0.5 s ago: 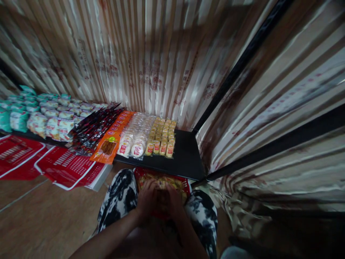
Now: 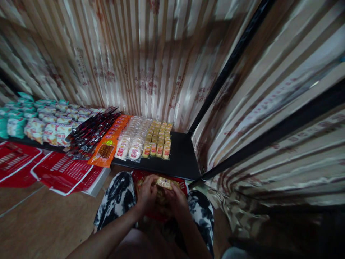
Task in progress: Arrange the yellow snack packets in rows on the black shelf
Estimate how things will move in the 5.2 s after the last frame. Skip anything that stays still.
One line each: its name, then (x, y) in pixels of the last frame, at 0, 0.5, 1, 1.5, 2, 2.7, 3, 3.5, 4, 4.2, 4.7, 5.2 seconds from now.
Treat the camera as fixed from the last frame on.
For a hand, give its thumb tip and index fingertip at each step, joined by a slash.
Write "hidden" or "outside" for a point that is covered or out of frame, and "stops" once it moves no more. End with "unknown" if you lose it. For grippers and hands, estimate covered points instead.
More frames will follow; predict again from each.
yellow snack packet: (164, 183) (172, 180) (177, 176) (174, 173) (182, 148) (181, 133) (178, 130) (176, 128) (174, 130) stops
left hand: (153, 188)/(159, 180) (165, 183)/(168, 177) (169, 172)/(169, 177) (171, 171)/(175, 163) (181, 147)/(187, 141) (179, 140)/(183, 137) (178, 138)/(181, 134) unknown

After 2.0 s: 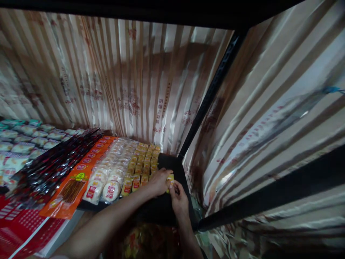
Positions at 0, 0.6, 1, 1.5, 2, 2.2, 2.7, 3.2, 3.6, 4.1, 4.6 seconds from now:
yellow snack packet: (170, 181) (169, 158) (166, 154) (164, 151) stops
yellow snack packet: hidden hidden hidden hidden hidden hidden hidden hidden (141, 249) (147, 257) outside
left hand: (168, 181)/(174, 172) (167, 167)/(171, 163) (166, 164)/(169, 158) unknown
right hand: (171, 185)/(171, 182) (170, 157)/(170, 159) (167, 154)/(168, 155) (166, 155)/(166, 156) unknown

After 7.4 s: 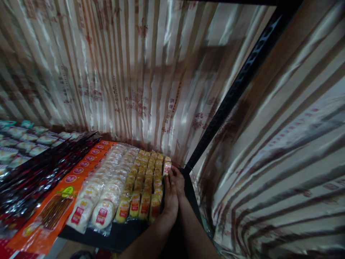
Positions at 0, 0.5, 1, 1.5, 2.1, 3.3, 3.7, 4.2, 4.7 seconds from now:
yellow snack packet: hidden hidden hidden hidden hidden hidden hidden outside (169, 244)
right hand: (169, 169)/(168, 168) (167, 168)/(167, 167) (177, 184)/(176, 180) outside outside outside outside outside (169, 258)/(169, 240)

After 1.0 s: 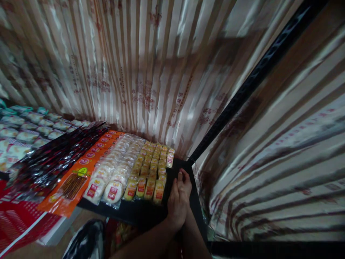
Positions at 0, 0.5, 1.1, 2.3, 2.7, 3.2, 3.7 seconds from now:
yellow snack packet: hidden hidden hidden hidden hidden outside (171, 219)
left hand: (185, 192)/(181, 182) outside outside/(136, 258) (121, 251)/(125, 253) (128, 248)/(134, 250) (145, 252)/(154, 238) (170, 222)/(177, 210)
right hand: (181, 173)/(180, 170) outside/(151, 250) outside outside/(115, 257) outside outside (171, 231)/(171, 218)

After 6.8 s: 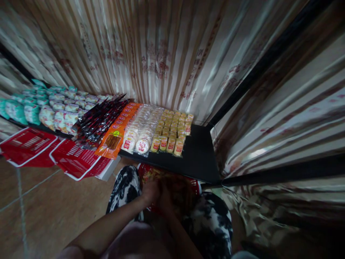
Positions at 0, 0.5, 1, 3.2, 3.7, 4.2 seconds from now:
left hand: (156, 186)/(158, 183) (149, 192)/(152, 187) (159, 186)/(163, 183) unknown

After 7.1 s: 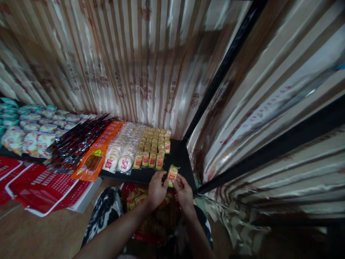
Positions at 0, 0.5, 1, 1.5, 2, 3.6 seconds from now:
yellow snack packet: (172, 176) (173, 157) (169, 153) (167, 153) (167, 153) (171, 154)
left hand: (167, 180)/(168, 174) (175, 167)/(174, 161) (173, 162)/(171, 157) (171, 161)/(171, 156) (172, 161)/(171, 156) (136, 195)/(136, 198)

